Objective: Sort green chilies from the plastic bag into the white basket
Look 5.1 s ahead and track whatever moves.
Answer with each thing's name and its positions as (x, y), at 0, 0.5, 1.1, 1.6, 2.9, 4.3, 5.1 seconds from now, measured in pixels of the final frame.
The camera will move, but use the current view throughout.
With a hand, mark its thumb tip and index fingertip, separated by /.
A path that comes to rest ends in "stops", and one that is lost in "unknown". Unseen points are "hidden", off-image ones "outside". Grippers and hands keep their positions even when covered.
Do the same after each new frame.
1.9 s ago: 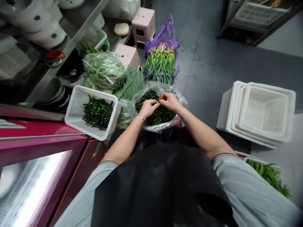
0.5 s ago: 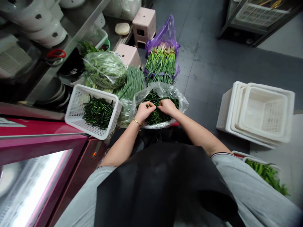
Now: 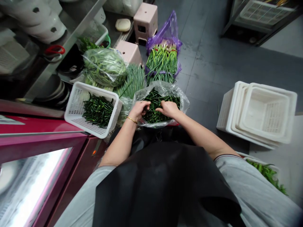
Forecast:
bunch of green chilies: (145, 108) (151, 110) (143, 113) (155, 99) (159, 101) (162, 103) (153, 102)
left hand: (152, 103)/(149, 108) (160, 109)/(156, 110) (147, 109)/(146, 108) (163, 100)/(160, 101) (165, 103)/(159, 101) (164, 107)/(165, 104) (160, 108)/(158, 102)
right hand: (158, 108)/(160, 106) (157, 113)/(160, 114) (153, 100)/(156, 101) (161, 92)/(160, 92) (165, 97)/(165, 99) (168, 102)/(168, 102) (162, 102)/(162, 106)

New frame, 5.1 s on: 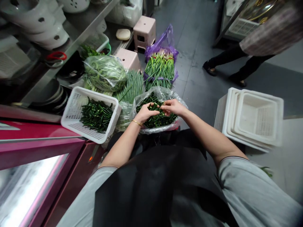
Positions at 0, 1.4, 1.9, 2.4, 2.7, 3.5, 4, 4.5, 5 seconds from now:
bunch of green chilies: (152, 107) (155, 101) (147, 106) hidden hidden hidden hidden hidden hidden
bunch of green chilies: hidden hidden hidden hidden (162, 105) (158, 105) (159, 118) (153, 106) (158, 115)
left hand: (160, 112)/(157, 107) (162, 105)/(157, 100) (147, 108)/(148, 100) (113, 103)/(106, 94) (167, 112)/(166, 103) (157, 105)/(159, 102) (162, 120)/(160, 122) (160, 108)/(158, 106) (164, 118)/(161, 120)
right hand: (161, 107)/(161, 110) (162, 102)/(163, 102) (164, 110)/(163, 105) (170, 112)/(170, 112) (164, 106)/(161, 105) (159, 106)/(158, 103) (162, 121)/(166, 125) (164, 102)/(164, 104) (164, 114)/(165, 116)

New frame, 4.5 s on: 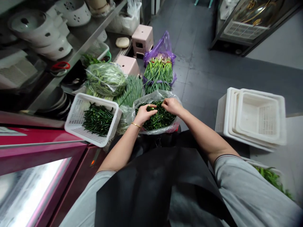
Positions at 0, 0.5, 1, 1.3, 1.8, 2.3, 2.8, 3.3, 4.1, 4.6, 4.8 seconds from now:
bunch of green chilies: (151, 109) (156, 118) (158, 121) (153, 113) (157, 116) (157, 115) (149, 110) (155, 114) (145, 113) (155, 120) (142, 116)
left hand: (158, 111)/(156, 109) (162, 121)/(159, 122) (164, 122)/(162, 124) (156, 114)/(158, 112) (159, 116)/(159, 116) (156, 117)/(158, 114) (153, 112)/(152, 112) (157, 116)/(156, 115) (153, 115)/(152, 114) (159, 123)/(158, 120) (149, 117)/(149, 115)
right hand: (162, 105)/(162, 107) (162, 116)/(163, 119) (165, 108)/(166, 113) (164, 118)/(164, 116) (159, 116)/(164, 118) (163, 122)/(164, 122) (157, 119)/(157, 117) (161, 110)/(162, 111) (156, 117)/(157, 117) (160, 120)/(160, 121) (155, 118)/(153, 117)

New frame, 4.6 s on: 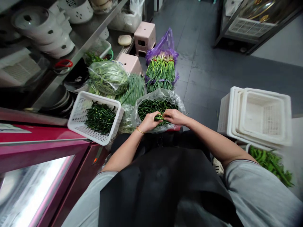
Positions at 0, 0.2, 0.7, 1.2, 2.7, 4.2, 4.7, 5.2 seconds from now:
bunch of green chilies: (158, 118) (145, 114) (151, 119) (149, 118) (148, 119) (146, 113) (150, 113) (150, 118)
left hand: (162, 121)/(162, 118) (153, 115)/(152, 113) (159, 114)/(156, 117) (155, 120)/(152, 116) (156, 123)/(153, 117) (155, 110)/(151, 109) (157, 113)/(152, 109) (158, 117)/(154, 114)
right hand: (163, 118)/(163, 120) (158, 116)/(156, 115) (160, 120)/(157, 117) (157, 109)/(158, 115) (160, 113)/(160, 114) (154, 115)/(155, 113) (161, 120)/(160, 112) (169, 112)/(168, 110)

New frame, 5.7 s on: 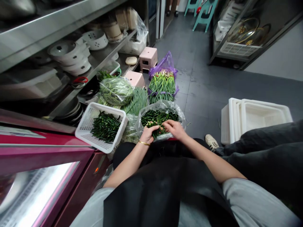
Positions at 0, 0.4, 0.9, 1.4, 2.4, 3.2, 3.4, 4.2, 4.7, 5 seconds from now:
bunch of green chilies: (153, 128) (158, 137) (154, 130) (155, 137) hidden hidden hidden hidden hidden hidden
bunch of green chilies: hidden hidden hidden hidden (157, 119) (153, 129) (153, 130) (155, 116) (140, 118) (141, 114)
left hand: (160, 126)/(156, 124) (165, 138)/(163, 135) (161, 128)/(159, 126) (158, 145)/(160, 139) (156, 122)/(157, 119) (156, 128)/(156, 128) (158, 130)/(157, 129) (160, 118)/(158, 118) (140, 114)/(142, 115) (144, 113)/(142, 113)
right hand: (162, 124)/(161, 126) (164, 127)/(167, 128) (168, 123)/(169, 124) (158, 128)/(162, 134) (161, 117)/(160, 117) (156, 132)/(158, 137) (158, 135)/(163, 138) (159, 113)/(159, 114) (171, 123)/(171, 126) (148, 118)/(149, 114)

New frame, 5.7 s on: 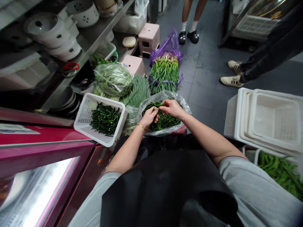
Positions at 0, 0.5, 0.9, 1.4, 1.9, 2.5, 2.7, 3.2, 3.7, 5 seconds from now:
bunch of green chilies: (154, 113) (155, 119) (147, 118) (142, 112) (155, 113) (151, 112) (142, 110) (147, 117) (144, 117) (154, 124)
left hand: (160, 109)/(159, 112) (161, 116)/(159, 118) (150, 111)/(148, 113) (148, 110)/(149, 109) (163, 112)/(161, 111) (154, 104)/(153, 107) (149, 107)/(149, 109) (158, 118)/(153, 119) (152, 115)/(150, 116) (157, 115)/(157, 119)
right hand: (159, 107)/(159, 108) (163, 121)/(165, 123) (164, 123)/(165, 121) (163, 111)/(162, 110) (167, 109)/(169, 114) (164, 109)/(165, 106) (167, 118)/(170, 117) (164, 119)/(165, 117) (166, 113)/(170, 112) (163, 128)/(161, 128)

